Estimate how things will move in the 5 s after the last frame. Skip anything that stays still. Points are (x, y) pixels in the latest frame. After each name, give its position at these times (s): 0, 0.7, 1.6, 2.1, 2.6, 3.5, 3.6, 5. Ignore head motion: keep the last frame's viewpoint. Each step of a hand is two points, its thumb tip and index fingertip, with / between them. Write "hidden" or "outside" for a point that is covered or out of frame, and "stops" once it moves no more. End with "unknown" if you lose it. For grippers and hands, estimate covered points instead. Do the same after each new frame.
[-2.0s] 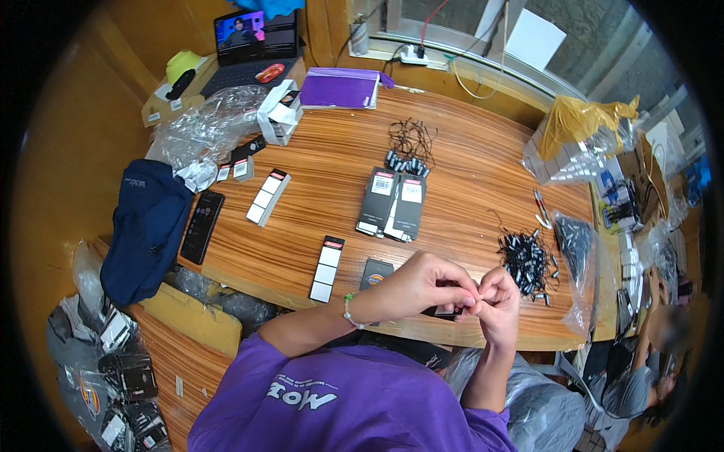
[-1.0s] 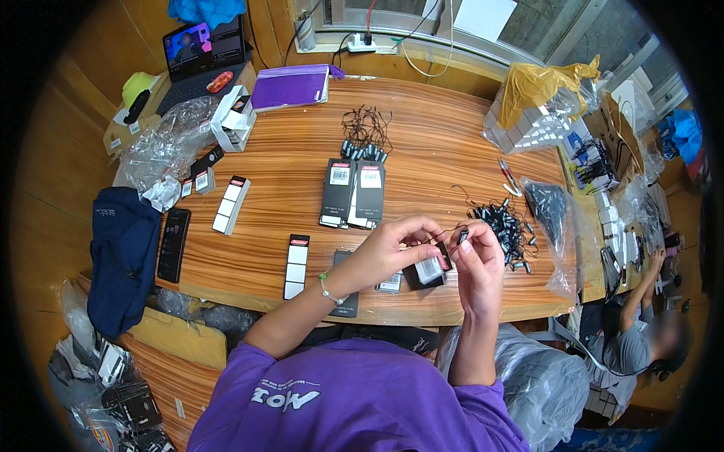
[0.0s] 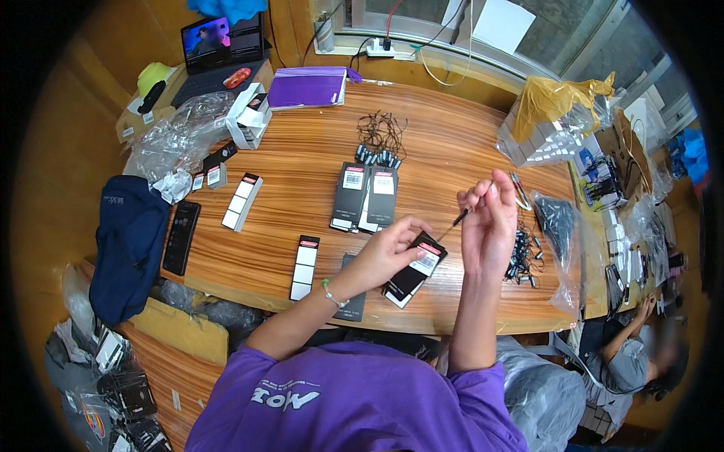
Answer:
black hang tag bundle with string: (413, 271) (381, 198) stops
black logo hang tag: (352, 298) (352, 298) (352, 298) (348, 287) (366, 290) (383, 296) (385, 294) (415, 305)
small barcode tag: hidden (404, 264) (404, 264) (398, 277) (371, 278) (392, 284) (394, 283) (427, 299)
black string with plastic seal: hidden hidden hidden hidden hidden (514, 217) (515, 215) (459, 261)
left hand: (425, 250)/(430, 228) (383, 180)/(380, 164) (351, 291)/(351, 253) (348, 277)/(350, 256) (365, 279)/(368, 256) (386, 283)/(394, 266) (389, 283)/(396, 266) (425, 294)/(434, 286)
right hand: (497, 189)/(495, 171) (429, 79)/(426, 74) (410, 272)/(417, 248) (401, 280)/(412, 267) (502, 222)/(505, 223) (518, 214)/(518, 215) (519, 213)/(519, 213) (524, 251)/(526, 232)

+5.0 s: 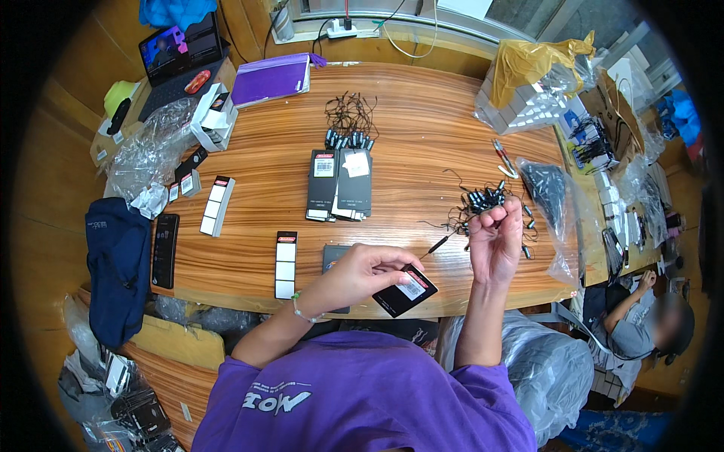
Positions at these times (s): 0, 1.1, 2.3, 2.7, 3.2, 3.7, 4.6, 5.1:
black logo hang tag: (404, 290) (382, 269) (402, 226) (403, 223) (404, 223) (399, 222) (409, 236) (415, 239)
small barcode tag: (412, 285) (385, 259) hidden hidden hidden hidden hidden hidden
black string with plastic seal: (441, 242) (464, 230) (405, 262) (404, 266) hidden hidden (399, 282) (399, 273)
left hand: (409, 280)/(418, 270) (377, 253)/(386, 234) (391, 237)/(399, 225) (395, 242)/(403, 230) (392, 234)/(401, 223) (398, 252)/(406, 239) (396, 262)/(402, 251) (401, 255)/(408, 238)
right hand: (512, 225)/(512, 204) (486, 232)/(477, 231) (410, 234)/(410, 246) (414, 233)/(417, 240) (411, 230)/(411, 238) (414, 240)/(420, 246) (409, 257)/(418, 257) (415, 239)/(418, 219)

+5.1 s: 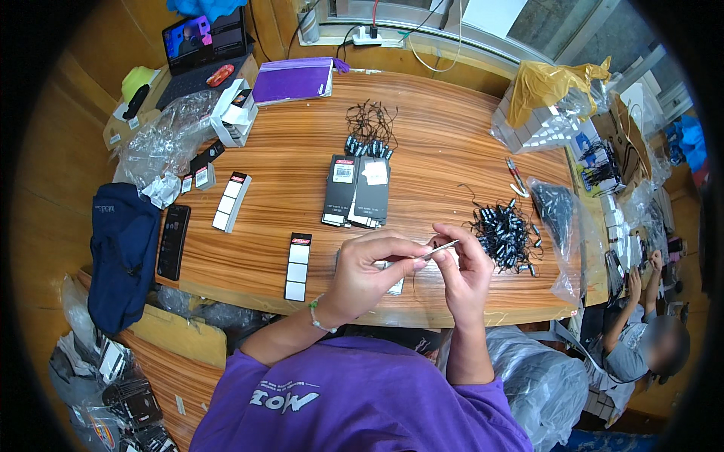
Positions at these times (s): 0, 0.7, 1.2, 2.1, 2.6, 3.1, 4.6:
black logo hang tag: (432, 251) (420, 248) (467, 285) (417, 274) (427, 269) (419, 273) (427, 286)
narrow tag with white squares: (297, 267) (297, 267) (297, 267) (388, 251) (418, 244) (420, 245) (348, 244)
black string with plastic seal: (414, 282) (464, 260) (489, 289) hidden hidden hidden (449, 242)
left hand: (418, 265)/(426, 249) (420, 283)/(434, 272) (299, 264)/(295, 231) (388, 240)/(387, 226) (416, 250)/(415, 238) (413, 252)/(417, 241) (350, 233)/(348, 217)
right hand: (432, 250)/(436, 231) (514, 239)/(509, 235) (557, 266)/(564, 247) (435, 247)/(439, 238) (440, 245)/(445, 233) (435, 246)/(442, 236) (529, 230)/(521, 225)

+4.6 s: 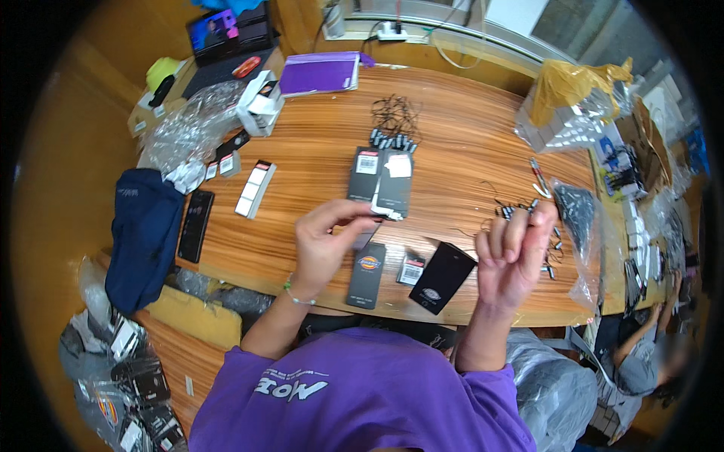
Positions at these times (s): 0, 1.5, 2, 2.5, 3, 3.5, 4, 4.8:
black logo hang tag: (442, 277) (449, 265) (424, 250) (429, 255) (427, 274) (418, 236) (428, 243) (410, 254)
narrow tag with white squares: (366, 232) (312, 259) stops
small barcode tag: hidden hidden hidden (425, 251) (432, 265) hidden hidden hidden
black string with plastic seal: (466, 234) hidden (459, 232) (463, 235) (467, 240) (440, 237) (437, 239) (433, 235)
left hand: (370, 222)/(368, 206) (450, 266)/(440, 238) (427, 262)/(416, 257) (441, 293)/(441, 243) (440, 265)/(443, 246) (429, 238)/(430, 225) (428, 240)/(425, 228) (427, 233)/(428, 227)
right hand: (547, 225)/(539, 220) (534, 216)/(527, 209) (524, 218)/(514, 214) (538, 220)/(530, 215) (541, 220)/(535, 211) (448, 241)/(450, 224) (448, 245)/(462, 221) (435, 242)/(447, 222)

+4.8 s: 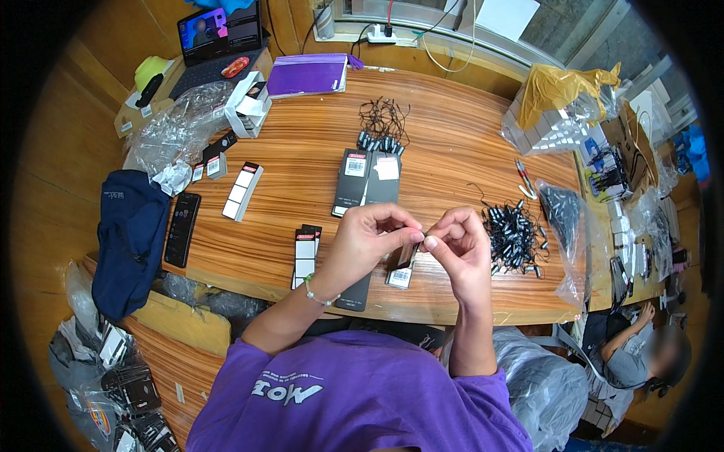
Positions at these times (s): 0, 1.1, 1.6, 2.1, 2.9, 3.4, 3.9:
black logo hang tag: (402, 255) (407, 261) (414, 251) (416, 255) (347, 179) stops
small barcode tag: hidden hidden (421, 240) (424, 240) (351, 160) stops
black string with plastic seal: (424, 236) (424, 239) (446, 194) (478, 202) (377, 121) hidden hidden
left hand: (418, 234)/(419, 229) (417, 236)/(419, 232) (409, 219)/(404, 180) (415, 245)/(421, 210) (349, 168)/(354, 148) (354, 228)/(352, 195) (350, 274)/(351, 245)
right hand: (426, 244)/(437, 223) (426, 243)/(431, 227) (457, 202)/(437, 222) (478, 201)/(461, 197) (405, 63)/(398, 75) (396, 97)/(396, 104) (408, 276)/(415, 257)

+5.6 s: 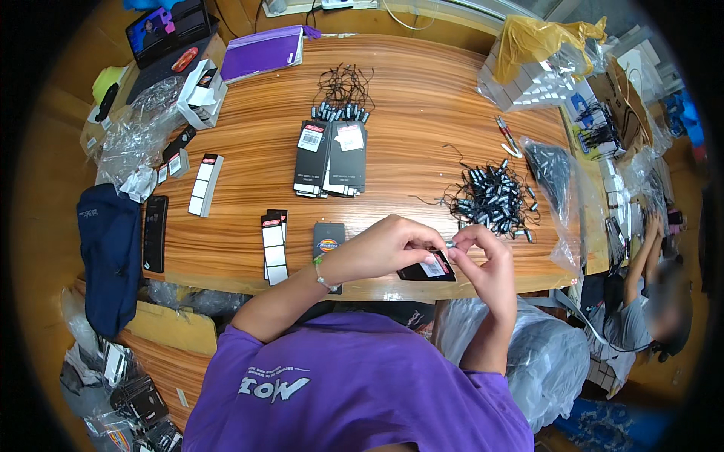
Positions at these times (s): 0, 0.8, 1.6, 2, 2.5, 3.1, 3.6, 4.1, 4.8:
black logo hang tag: (427, 267) (391, 302) (356, 207) (359, 204) (359, 201) (361, 204) (365, 217) (362, 210) (362, 218)
small barcode tag: (434, 263) (426, 290) (378, 201) hidden hidden hidden hidden hidden hidden
black string with plastic seal: (451, 243) (440, 267) hidden hidden hidden hidden hidden hidden hidden
left hand: (432, 259)/(441, 252) (416, 286)/(430, 278) (367, 205)/(370, 183) (369, 205)/(376, 185) (371, 212)/(378, 200) (373, 226)/(381, 218) (387, 223)/(392, 208) (387, 209)/(393, 194) (388, 213)/(396, 201)
right hand: (455, 251)/(463, 240) (525, 228)/(528, 219) (391, 209)/(405, 192) (390, 203)/(404, 187) (391, 204)/(407, 186) (394, 216)/(414, 191) (401, 212)/(410, 202) (404, 204)/(405, 186) (415, 205)/(407, 187)

